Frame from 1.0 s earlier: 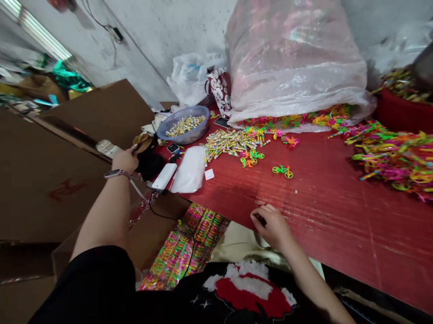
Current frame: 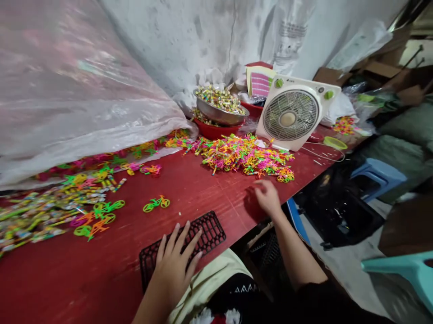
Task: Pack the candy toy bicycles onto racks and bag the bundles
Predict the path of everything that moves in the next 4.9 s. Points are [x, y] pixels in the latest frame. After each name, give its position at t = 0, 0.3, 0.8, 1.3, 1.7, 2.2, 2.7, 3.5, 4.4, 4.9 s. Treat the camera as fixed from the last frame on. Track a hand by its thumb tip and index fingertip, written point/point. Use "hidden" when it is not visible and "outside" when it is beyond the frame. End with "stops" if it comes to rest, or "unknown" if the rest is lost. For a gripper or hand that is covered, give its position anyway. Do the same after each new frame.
black plastic rack: [183, 248] [184, 247] [184, 248] [194, 252] [195, 252] [200, 244] [202, 240] hidden [201, 244] [200, 239]
green and yellow candy toy bicycle: hidden hidden hidden [239, 188] [210, 191] [209, 182] [162, 240] [159, 252] stops
pink and yellow candy toy bicycle: hidden hidden hidden hidden hidden [216, 200] [216, 200] [216, 200] [182, 237] [208, 223]
orange candy toy bicycle with yellow wheel: hidden hidden [264, 189] [238, 203] [202, 206] stops
left hand: [197, 251]/[202, 233] [195, 254]/[201, 231] [197, 253]/[201, 231] [206, 257]/[210, 236] [210, 258]/[212, 236] [217, 249]/[213, 228] [207, 247]/[211, 234] unknown
right hand: [256, 188]/[253, 183] [280, 168]/[284, 165] [267, 184]/[270, 181] [240, 196]/[245, 192] [225, 188]/[223, 182] [214, 182]/[215, 183] [147, 259]/[152, 252] [172, 245]/[159, 240] [189, 242]/[183, 237] [192, 236]/[189, 233]

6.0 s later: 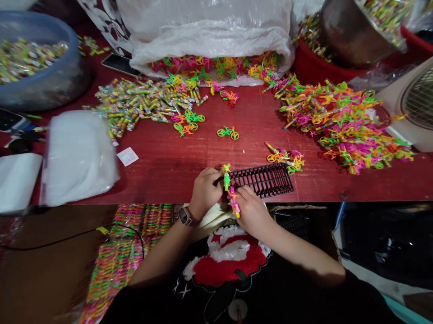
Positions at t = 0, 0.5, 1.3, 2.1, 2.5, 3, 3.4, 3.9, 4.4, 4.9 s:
green and yellow candy toy bicycle: [227, 177] [227, 178] [228, 180] [230, 189] stops
pink and yellow candy toy bicycle: [234, 203] [235, 204] [233, 206] [241, 215] [243, 216] stops
orange candy toy bicycle with yellow wheel: [276, 155] [276, 155] [267, 151] [260, 164] [246, 183] [243, 185] [243, 185] [240, 187] [235, 188] [231, 182]
left hand: [221, 179]/[226, 180] [220, 180]/[226, 180] [222, 183]/[228, 160] [227, 185]/[227, 175] [228, 195]/[228, 176] [227, 191]/[227, 177] [226, 191]/[221, 180] [227, 192]/[218, 180] [227, 193]/[223, 176] [228, 193]/[225, 172]
right hand: [240, 207]/[230, 207] [238, 205]/[229, 206] [262, 150]/[263, 146] [247, 170]/[244, 171] [236, 189]/[233, 187] [238, 190]/[230, 186] [238, 191]/[231, 187] [237, 191]/[230, 189] [235, 190]/[228, 189] [229, 182]/[226, 174]

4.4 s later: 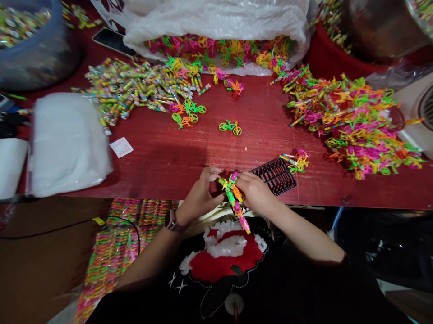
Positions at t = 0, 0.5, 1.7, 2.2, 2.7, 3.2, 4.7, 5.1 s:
orange candy toy bicycle with yellow wheel: [235, 187] [231, 184] [235, 186] [236, 187] [235, 187] [236, 186] [253, 185] [250, 187]
left hand: [226, 192]/[222, 174] [227, 192]/[224, 171] [228, 192]/[227, 184] [228, 192]/[227, 186] [228, 191]/[227, 184] [227, 192]/[228, 182] [238, 191]/[242, 182] [240, 195]/[243, 194]
right hand: [234, 190]/[227, 188] [229, 184]/[226, 174] [234, 185]/[226, 180] [232, 186]/[228, 180] [232, 190]/[226, 175] [241, 198]/[232, 180] [254, 202]/[243, 210] [251, 203]/[246, 213]

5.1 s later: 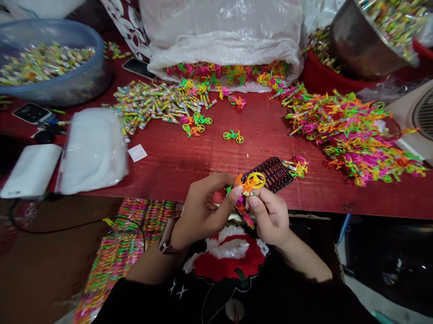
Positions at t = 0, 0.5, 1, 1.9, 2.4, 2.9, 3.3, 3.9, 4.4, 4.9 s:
black plastic rack: [262, 183] [262, 183] [262, 183] [262, 183] [262, 183] [261, 180] [260, 179] [263, 186] [263, 189] [254, 202]
green and yellow candy toy bicycle: [229, 191] [229, 191] [229, 191] [229, 191] [229, 191] [231, 193] [230, 192] [230, 188] [229, 188] [222, 185]
pink and yellow candy toy bicycle: [246, 217] [246, 217] [246, 217] [246, 217] [246, 217] [247, 219] [247, 219] [239, 218] [237, 217] [215, 212]
orange candy toy bicycle with yellow wheel: [250, 183] [255, 182] [256, 189] [257, 199] [261, 176] [242, 186] [237, 188] [236, 187] [236, 188] [228, 186]
left hand: [241, 190]/[244, 190] [244, 201]/[242, 177] [245, 197]/[236, 187] [241, 197]/[247, 186] [223, 183]/[227, 166] [228, 194]/[227, 190] [229, 194]/[227, 189] [229, 190]/[229, 188] [228, 190]/[226, 190] [225, 190]/[228, 185]
right hand: [251, 198]/[247, 209] [256, 198]/[247, 205] [252, 203]/[247, 209] [246, 208]/[242, 199] [244, 186]/[242, 182] [237, 190]/[232, 189] [234, 190]/[230, 192] [239, 182]/[232, 173] [263, 171]/[257, 164] [296, 178]/[301, 182]

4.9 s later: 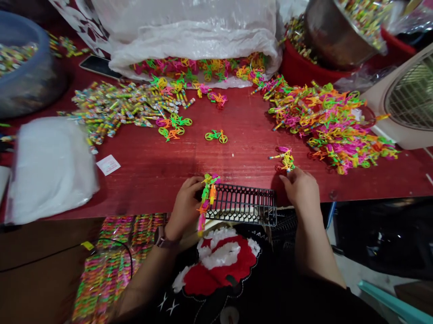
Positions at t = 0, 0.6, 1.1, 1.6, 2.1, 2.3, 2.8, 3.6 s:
black plastic rack: [241, 204] [241, 181] [242, 176] [242, 175] [241, 176] [241, 176] [243, 175] [242, 189]
green and yellow candy toy bicycle: [206, 190] [205, 183] [205, 182] [206, 182] [201, 181] [201, 181] [202, 174] [201, 185]
pink and yellow candy toy bicycle: [202, 219] [215, 207] [216, 206] [218, 207] [217, 208] [216, 209] [212, 211] [204, 215]
orange candy toy bicycle with yellow wheel: [213, 191] [212, 180] [212, 179] [212, 179] [209, 179] [209, 179] [211, 178] [209, 186]
yellow, green and orange candy toy bicycle: [288, 163] [284, 166] [227, 198] [224, 201] [224, 202] [222, 205] [222, 207] [212, 215]
magenta candy toy bicycle with yellow wheel: [282, 154] [282, 154] [282, 154] [282, 154] [282, 154] [282, 154] [282, 154] [285, 163]
left hand: [211, 194]/[213, 188] [208, 185]/[210, 188] [210, 184]/[213, 183] [211, 183]/[212, 184] [194, 187]/[196, 177] [221, 200]/[224, 189] [225, 195]/[221, 194] [204, 199]/[205, 188]
right hand: [282, 173]/[287, 176] [275, 175]/[280, 169] [223, 203]/[224, 201] [222, 207]/[221, 209] [221, 207]/[216, 202] [223, 203]/[215, 203] [223, 200]/[217, 202] [283, 168]/[288, 167]

